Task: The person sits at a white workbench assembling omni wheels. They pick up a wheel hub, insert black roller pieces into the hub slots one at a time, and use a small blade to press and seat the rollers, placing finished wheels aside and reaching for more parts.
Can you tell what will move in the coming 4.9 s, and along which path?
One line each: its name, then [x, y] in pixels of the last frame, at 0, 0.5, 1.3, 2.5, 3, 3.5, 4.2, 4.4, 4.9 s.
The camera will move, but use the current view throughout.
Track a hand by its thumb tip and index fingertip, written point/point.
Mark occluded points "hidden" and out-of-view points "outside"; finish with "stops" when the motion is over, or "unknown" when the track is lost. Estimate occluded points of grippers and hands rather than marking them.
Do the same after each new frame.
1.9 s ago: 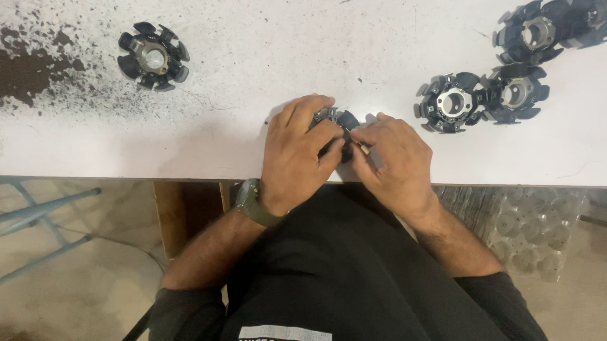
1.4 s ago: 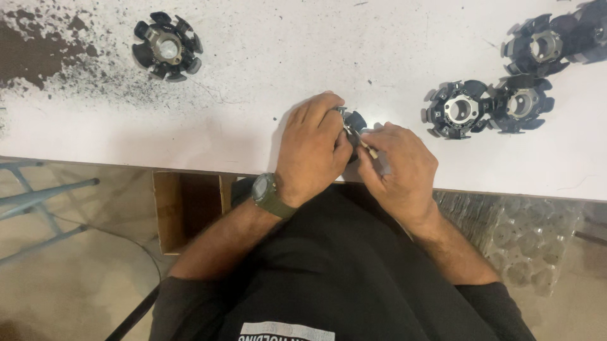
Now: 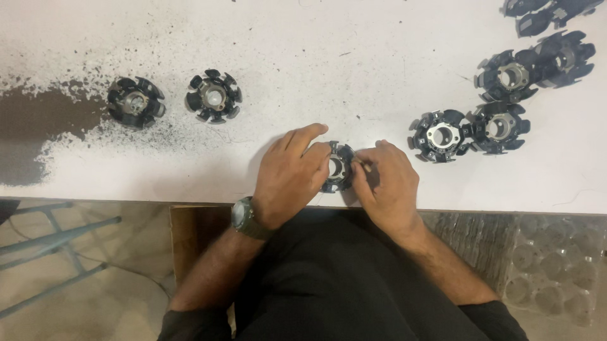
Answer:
small blade with taped handle: [361, 163] [357, 186] [371, 164] [448, 111] [446, 124] [367, 148] [362, 153] [363, 153] [353, 159]
black wheel hub with metal center: [332, 167] [335, 181] [356, 165] [427, 117] [460, 116] stops
black wheel hub with metal center: [212, 97] [212, 97] [212, 97] [307, 107] [346, 126] [340, 136] [341, 144] [340, 144] [332, 147]
black wheel hub with metal center: [441, 136] [441, 136] [441, 136] [490, 100] [516, 114] stops
left hand: [324, 159]/[324, 148] [327, 170]/[326, 161] [343, 163]/[337, 157] [325, 140]/[294, 61] [343, 138]/[351, 122] [336, 141]/[332, 130] [343, 147]/[340, 140] [338, 146]/[333, 142] [331, 151]/[328, 142]
right hand: [355, 164]/[360, 157] [350, 185]/[354, 180] [366, 167]/[371, 160] [444, 116]/[455, 108] [440, 126]/[452, 122] [360, 148]/[364, 140] [359, 154]/[362, 146] [359, 153]/[362, 147] [352, 159]/[351, 151]

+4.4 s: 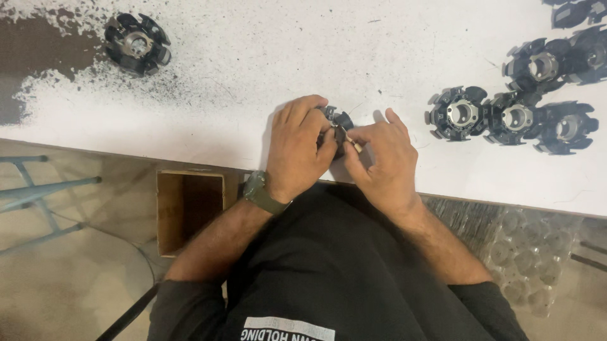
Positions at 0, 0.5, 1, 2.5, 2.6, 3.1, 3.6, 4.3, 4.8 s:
small blade with taped handle: [354, 143] [343, 148] [382, 134] [350, 138] [351, 139] [343, 156] [346, 156] [342, 155] [403, 124]
black wheel hub with metal center: [331, 132] [323, 134] [318, 140] [318, 141] [317, 142] [325, 149] [327, 152] [330, 154] [457, 45]
black wheel hub with metal center: [137, 44] [137, 44] [137, 44] [137, 44] [137, 44] [137, 44] [137, 44] [137, 44] [184, 81]
left hand: [330, 134]/[325, 128] [322, 138]/[320, 128] [253, 109]/[235, 86] [311, 131]/[312, 125] [311, 139]/[314, 130] [313, 137]/[313, 130] [312, 144]/[312, 133] [304, 159]/[302, 155] [209, 106]/[95, 29]
right hand: [349, 143]/[353, 137] [342, 148]/[342, 140] [382, 142]/[391, 132] [343, 140]/[347, 131] [343, 141]/[346, 131] [338, 156]/[341, 147] [339, 155]/[342, 146] [344, 157]/[342, 150] [402, 131]/[413, 129]

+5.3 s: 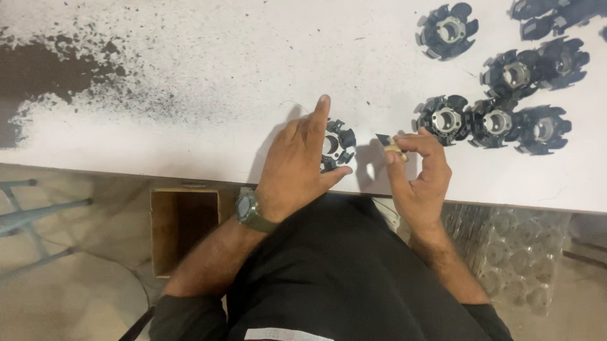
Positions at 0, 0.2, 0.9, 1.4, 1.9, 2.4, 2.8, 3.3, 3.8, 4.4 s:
small blade with taped handle: [392, 146] [385, 148] [361, 158] [357, 158] [360, 158] [359, 161] [357, 162] [359, 162] [356, 161] [360, 153]
left hand: [348, 177]/[321, 99] [343, 165]/[347, 129] [332, 147]/[330, 139] [334, 156]/[333, 149] [333, 151]/[330, 143] [332, 151]/[330, 144] [339, 159]/[337, 153] [332, 152]/[330, 146] [325, 146]/[320, 142] [327, 150]/[322, 142]
right hand: [391, 152]/[401, 144] [384, 152]/[394, 143] [353, 158]/[359, 149] [351, 159]/[354, 149] [354, 159]/[360, 151] [354, 163]/[358, 153] [352, 161]/[357, 155] [351, 161]/[358, 154] [355, 162]/[358, 156] [353, 149]/[358, 144]

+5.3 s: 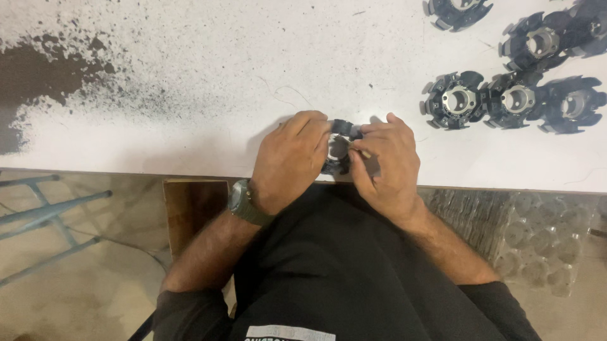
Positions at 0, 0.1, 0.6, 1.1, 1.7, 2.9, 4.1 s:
small blade with taped handle: [360, 151] [359, 153] [354, 152] [368, 131] [380, 99] stops
black wheel hub with metal center: [457, 6] [457, 6] [457, 6] [457, 6] outside [495, 141] hidden
black wheel hub with metal center: [338, 147] [337, 147] [339, 149] [339, 148] [461, 10] [494, 132] hidden
black wheel hub with metal center: [513, 100] [513, 100] [513, 100] [513, 100] [528, 101] hidden hidden
black wheel hub with metal center: [572, 104] [572, 104] [572, 104] [572, 104] [572, 104] outside hidden
black wheel hub with metal center: [537, 42] [537, 42] [537, 42] [537, 42] [537, 42] [537, 42] outside
black wheel hub with metal center: [587, 26] [587, 26] [587, 26] [587, 26] [587, 26] [600, 64] hidden
left hand: [326, 136]/[327, 125] [327, 138]/[326, 127] [328, 152]/[326, 136] [322, 149]/[307, 123] [477, 56]/outside [478, 177]/[535, 118] [315, 142]/[306, 96]
right hand: [353, 148]/[356, 143] [351, 151]/[355, 144] [350, 151]/[353, 145] [364, 133]/[371, 124] [426, 138]/[453, 121] [582, 80]/outside outside

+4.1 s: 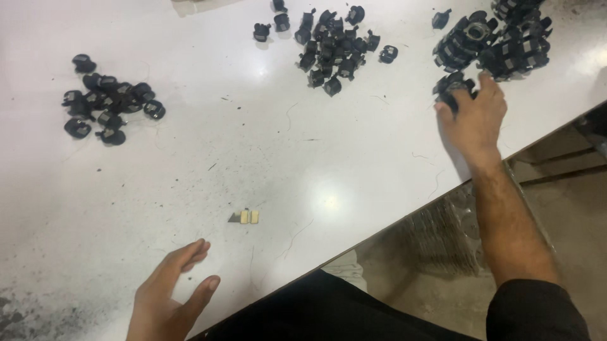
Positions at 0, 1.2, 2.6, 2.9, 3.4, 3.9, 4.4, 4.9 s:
small blade with taped handle: [245, 217] outside [254, 200] [252, 199] [250, 201] [263, 198] [277, 200] [284, 210]
bunch of small black roller pieces: hidden hidden hidden hidden hidden [107, 105] [130, 92] [211, 220]
left hand: [221, 275]/[199, 240] outside [287, 233]/[296, 246] [177, 143]/[165, 150] [282, 251]/[290, 241] [161, 119]/[101, 94] [179, 90]/[138, 59] [240, 246]/[227, 209]
right hand: [431, 100]/[450, 84] [169, 305]/[164, 225] [273, 236]/[268, 221] [266, 209]/[260, 195] [273, 179]/[265, 179] [265, 211]/[260, 199] [280, 204]/[280, 194] [287, 212]/[285, 200]

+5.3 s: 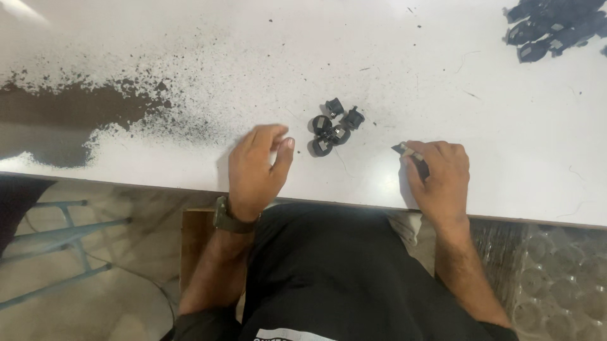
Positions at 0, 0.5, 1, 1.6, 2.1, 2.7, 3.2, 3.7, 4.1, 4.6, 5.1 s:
small blade with taped handle: [407, 152] [403, 163] [410, 157] [386, 165] [373, 162] [387, 172] [394, 170] [363, 201] [359, 200] [359, 203] [354, 200]
small black roller piece: [322, 146] [340, 165] [351, 177] [354, 178] [353, 177] [350, 180] [351, 179] [352, 180] [350, 180] stops
left hand: [299, 144]/[288, 129] [346, 177]/[336, 158] [340, 189]/[345, 160] [339, 185]/[346, 175] [339, 187]/[342, 178] [341, 193]/[341, 185] [341, 193]/[341, 184] [341, 193]/[341, 185] [341, 196]/[343, 187] [340, 192]/[339, 186] [336, 192]/[339, 184]
right hand: [407, 160]/[410, 146] [408, 173]/[411, 164] [410, 170]/[417, 157] [397, 181]/[389, 167] [364, 196]/[365, 172] [392, 178]/[397, 170] [393, 177]/[401, 164] [360, 201]/[363, 192] [357, 200]/[359, 193] [356, 203]/[359, 200] [355, 201]/[354, 200]

